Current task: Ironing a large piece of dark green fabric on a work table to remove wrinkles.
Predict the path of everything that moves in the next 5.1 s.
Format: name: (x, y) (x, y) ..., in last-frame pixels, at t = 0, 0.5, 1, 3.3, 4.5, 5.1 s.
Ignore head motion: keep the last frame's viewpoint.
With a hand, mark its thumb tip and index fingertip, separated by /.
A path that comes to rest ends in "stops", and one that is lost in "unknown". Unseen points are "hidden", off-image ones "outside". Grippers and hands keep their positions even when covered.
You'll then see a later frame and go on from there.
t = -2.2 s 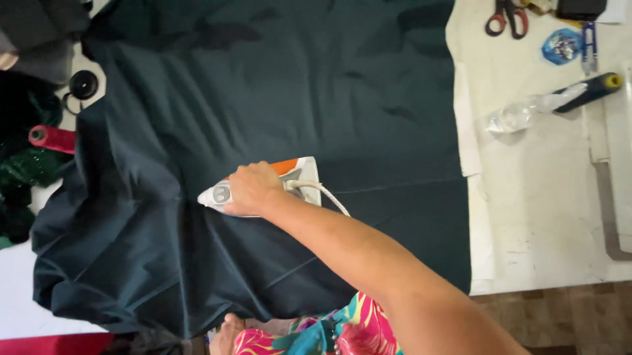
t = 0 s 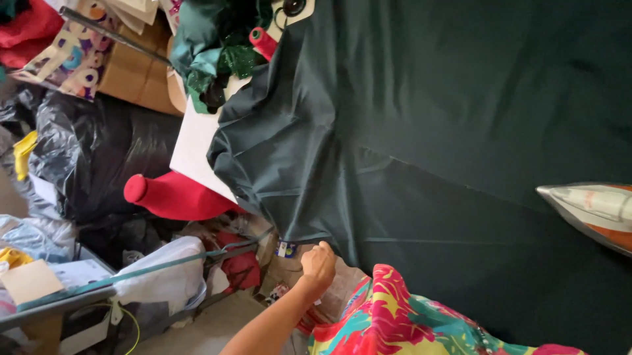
orange and white steam iron: hidden hidden (616, 221) outside hidden hidden
large dark green fabric: (444, 163) (443, 160) (447, 160) (415, 128) (439, 142) (449, 127)
left hand: (328, 255)/(325, 253) (332, 256)/(325, 254) (326, 263)/(324, 256) (328, 256)/(322, 252) (366, 255)/(345, 241) (368, 260)/(357, 246)

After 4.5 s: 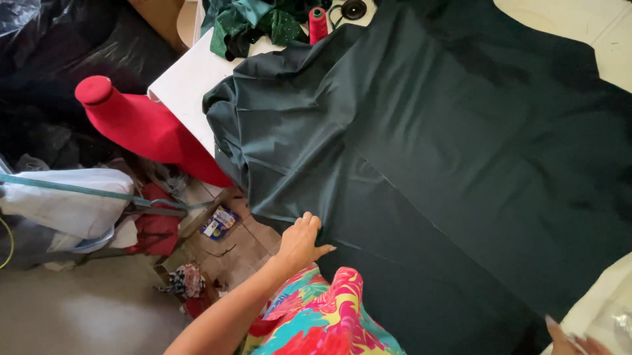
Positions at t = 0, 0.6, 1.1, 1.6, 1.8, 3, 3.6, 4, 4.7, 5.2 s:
orange and white steam iron: hidden hidden hidden hidden hidden hidden (461, 246) (409, 199) (402, 196) (407, 194)
large dark green fabric: (434, 177) (435, 172) (440, 172) (436, 178) (437, 182) (441, 194) (414, 159) (407, 159) (415, 166) (420, 162)
left hand: (330, 251)/(317, 231) (327, 257)/(320, 242) (367, 308)/(365, 308) (382, 312)/(381, 312) (368, 306)/(369, 295) (306, 176)/(301, 175) (288, 190)/(288, 191) (286, 203)/(293, 197) (323, 266)/(332, 252) (353, 270)/(348, 269)
right hand: (563, 302)/(591, 333) (563, 268)/(589, 294) unknown

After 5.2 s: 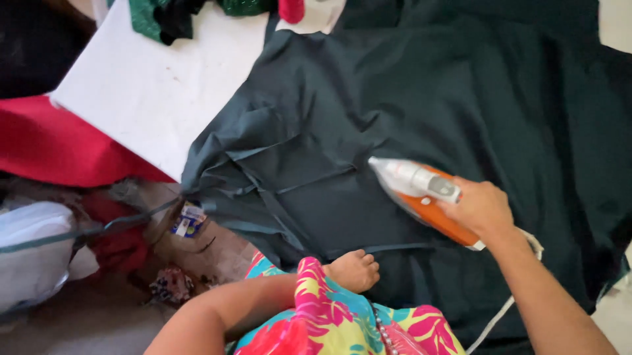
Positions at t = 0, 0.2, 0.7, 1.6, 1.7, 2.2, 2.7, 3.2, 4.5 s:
orange and white steam iron: (431, 201) (423, 212) (407, 188) (381, 180) (382, 179) (368, 176) (353, 167) (388, 153) (361, 167)
large dark green fabric: (430, 153) (421, 151) (414, 134) (411, 128) (407, 127) (403, 110) (396, 107) (387, 100) (383, 107)
left hand: (375, 279)/(370, 278) (367, 287)/(362, 286) (360, 232)/(354, 228) (290, 188)/(277, 178) (281, 175)/(267, 165) (253, 98)/(231, 90) (251, 81)/(246, 77) (254, 155)/(251, 149) (267, 154)/(260, 155)
right hand: (434, 203)/(444, 185) (428, 208)/(439, 190) (414, 189)/(424, 181) (387, 178)/(396, 164) (386, 178)/(395, 164) (377, 174)/(387, 161) (358, 166)/(371, 155) (390, 155)/(406, 149) (366, 169)/(381, 155)

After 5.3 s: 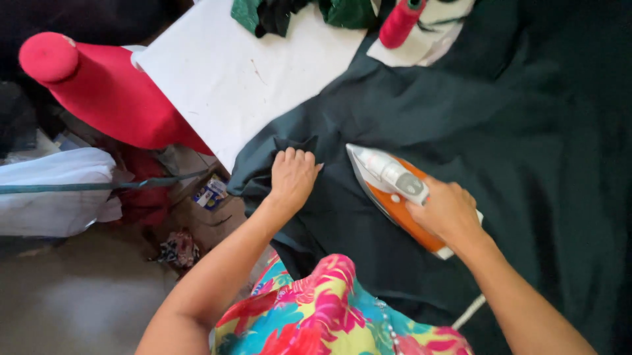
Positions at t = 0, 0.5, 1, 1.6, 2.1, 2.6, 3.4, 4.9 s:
orange and white steam iron: (403, 197) (400, 198) (391, 206) (434, 217) (485, 248) (442, 260) (420, 261) (462, 268)
large dark green fabric: (454, 158) (452, 171) (453, 175) (481, 182) (480, 194) (475, 199) (476, 225) (473, 206)
left hand: (319, 171)/(306, 167) (312, 253)/(327, 226) (301, 229)/(316, 214) (302, 227)/(315, 211) (304, 225)/(315, 211) (302, 231)/(312, 209) (296, 232)/(307, 214) (376, 301)/(378, 279)
right hand: (407, 206)/(419, 193) (405, 204)/(418, 191) (394, 209)/(405, 199) (447, 226)/(460, 212) (494, 254)/(501, 237) (447, 271)/(460, 259) (415, 279)/(429, 274) (464, 275)/(472, 265)

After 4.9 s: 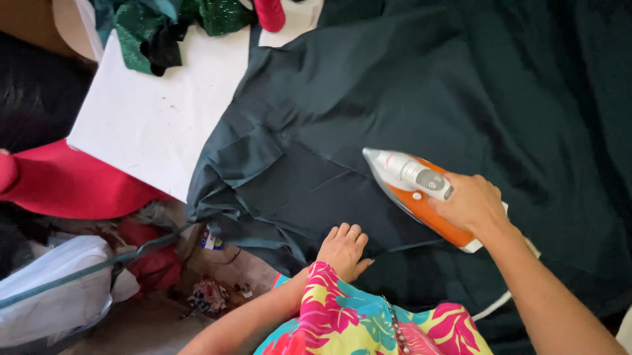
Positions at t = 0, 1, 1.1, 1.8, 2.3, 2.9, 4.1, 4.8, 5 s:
orange and white steam iron: (429, 197) (375, 185) (375, 186) (333, 171) (331, 171) (331, 171) (374, 156) (429, 156) (438, 182)
left hand: (369, 263)/(363, 242) (348, 235)/(324, 196) (348, 235)/(323, 196) (322, 230)/(296, 193) (281, 182)/(264, 163) (263, 172)/(252, 178) (258, 171)/(249, 173) (336, 189)/(326, 156) (348, 195)/(331, 153)
right hand: (431, 203)/(438, 190) (370, 187)/(383, 179) (368, 188)/(383, 180) (322, 168)/(339, 169) (318, 165)/(339, 159) (319, 162)/(343, 160) (359, 152)/(380, 144) (417, 152)/(437, 138) (429, 181)/(448, 171)

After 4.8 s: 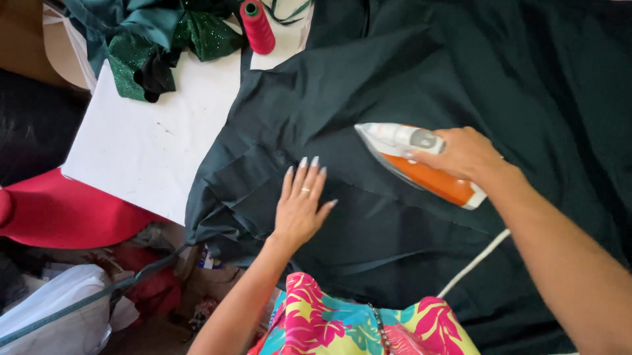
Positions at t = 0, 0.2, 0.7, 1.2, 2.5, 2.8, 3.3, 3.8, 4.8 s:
orange and white steam iron: (421, 163) (431, 188) (407, 206) (385, 199) (386, 199) (385, 199) (384, 201) (361, 181) (485, 189)
large dark green fabric: (410, 158) (410, 158) (410, 158) (410, 158) (403, 154) (403, 153) (402, 153) (430, 154) (435, 158)
left hand: (332, 200)/(320, 168) (344, 205)/(324, 165) (341, 206)/(319, 163) (327, 202)/(299, 160) (291, 230)/(278, 228) (286, 228)/(276, 230) (285, 228)/(276, 230) (287, 226)/(275, 230) (313, 228)/(298, 230)
right hand: (409, 160)/(427, 145) (422, 187)/(440, 176) (392, 211)/(417, 204) (364, 204)/(393, 202) (365, 203)/(395, 202) (365, 203)/(395, 202) (367, 206)/(395, 203) (334, 180)/(359, 184) (465, 197)/(487, 195)

